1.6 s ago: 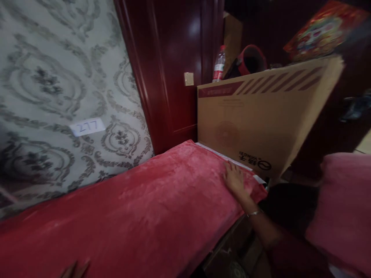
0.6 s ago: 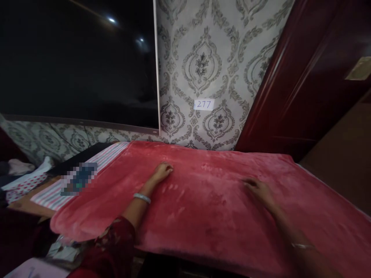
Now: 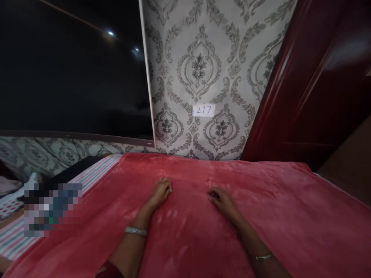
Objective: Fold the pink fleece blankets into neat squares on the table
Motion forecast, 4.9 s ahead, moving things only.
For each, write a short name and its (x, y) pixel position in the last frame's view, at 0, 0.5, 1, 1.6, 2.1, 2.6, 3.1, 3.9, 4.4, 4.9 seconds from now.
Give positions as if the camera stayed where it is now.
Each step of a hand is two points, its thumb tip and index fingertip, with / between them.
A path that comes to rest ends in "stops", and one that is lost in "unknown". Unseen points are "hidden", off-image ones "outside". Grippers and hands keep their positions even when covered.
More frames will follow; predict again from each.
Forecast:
pink fleece blanket: (197, 220) (192, 219) (189, 216) (196, 221) (194, 228) (192, 228) (193, 226) (201, 228) (207, 224) (207, 225)
left hand: (169, 189)/(170, 191) (169, 185)/(172, 188) (171, 184)/(174, 188) (178, 196)/(176, 193) (158, 190)/(157, 194) (161, 179)/(160, 184) (159, 176)/(156, 185) (180, 188)/(176, 193) (176, 183)/(172, 187) (177, 183)/(172, 187)
right hand: (210, 198)/(208, 196) (204, 200)/(202, 187) (200, 198)/(197, 192) (209, 194)/(206, 194) (210, 194)/(207, 193) (208, 194)/(203, 194) (207, 192)/(205, 196) (208, 190)/(206, 194) (239, 183)/(237, 186) (260, 197)/(257, 191)

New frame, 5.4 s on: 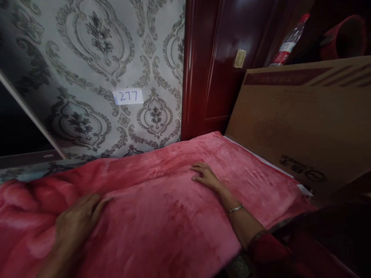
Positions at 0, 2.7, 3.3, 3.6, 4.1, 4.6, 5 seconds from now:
pink fleece blanket: (154, 216) (152, 243) (149, 228) (156, 209) (159, 204) (182, 210) (180, 209)
left hand: (102, 201)/(104, 202) (69, 245)/(66, 247) (196, 202)/(196, 210) (199, 211)/(196, 220) (193, 211)/(194, 214) (180, 199)/(174, 198) (174, 202)/(169, 200)
right hand: (191, 179)/(189, 170) (202, 194)/(202, 198) (207, 191)/(204, 192) (246, 157)/(243, 149) (249, 147)/(250, 151) (265, 138)/(263, 137) (265, 153)/(257, 147)

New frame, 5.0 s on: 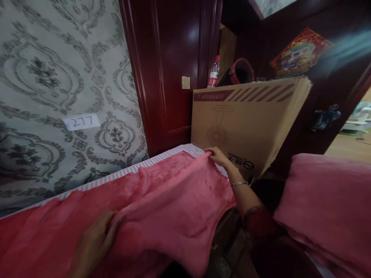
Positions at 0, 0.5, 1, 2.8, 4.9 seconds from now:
pink fleece blanket: (130, 224) (125, 234) (86, 253) (119, 259) (137, 214)
left hand: (119, 218)/(119, 217) (126, 217)/(123, 224) (124, 227)/(126, 230) outside (41, 219)/(38, 227)
right hand: (210, 157)/(204, 152) (216, 156)/(211, 157) (224, 179)/(218, 176) unknown

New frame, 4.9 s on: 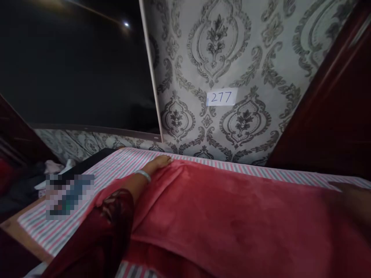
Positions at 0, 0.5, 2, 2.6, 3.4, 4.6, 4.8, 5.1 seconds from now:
pink fleece blanket: (238, 220) (241, 235) (260, 273) (263, 260) outside (212, 226) (207, 212) (204, 200)
left hand: (172, 161)/(169, 165) (163, 176)/(158, 173) (101, 218)/(116, 203) (123, 225)/(117, 226) (56, 270)/(81, 244) (107, 154)/(109, 155) (125, 150)/(126, 152) (133, 146)/(135, 145)

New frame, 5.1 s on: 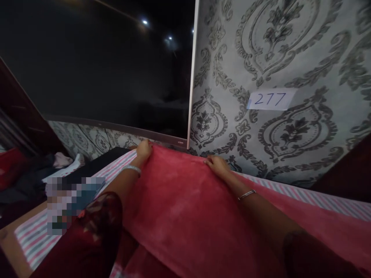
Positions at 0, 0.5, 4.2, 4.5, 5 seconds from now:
pink fleece blanket: (238, 224) (228, 232) outside outside (272, 265)
left hand: (151, 146)/(152, 145) (153, 160)/(152, 164) outside outside outside
right hand: (206, 162)/(206, 163) (207, 169)/(207, 169) outside outside (180, 193)/(175, 184)

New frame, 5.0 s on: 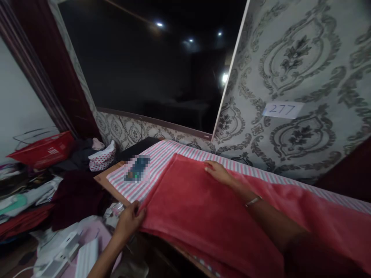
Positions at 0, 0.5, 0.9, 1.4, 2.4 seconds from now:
pink fleece blanket: (267, 205) (225, 187) (208, 180) (203, 193) (288, 234)
left hand: (145, 208)/(140, 212) (146, 211)/(143, 214) (144, 188)/(142, 189) (143, 189)/(140, 188) (141, 185)/(141, 184)
right hand: (206, 169)/(201, 163) (179, 158)/(182, 161) (185, 135)/(184, 134) (182, 151)/(182, 148) (245, 244)/(231, 235)

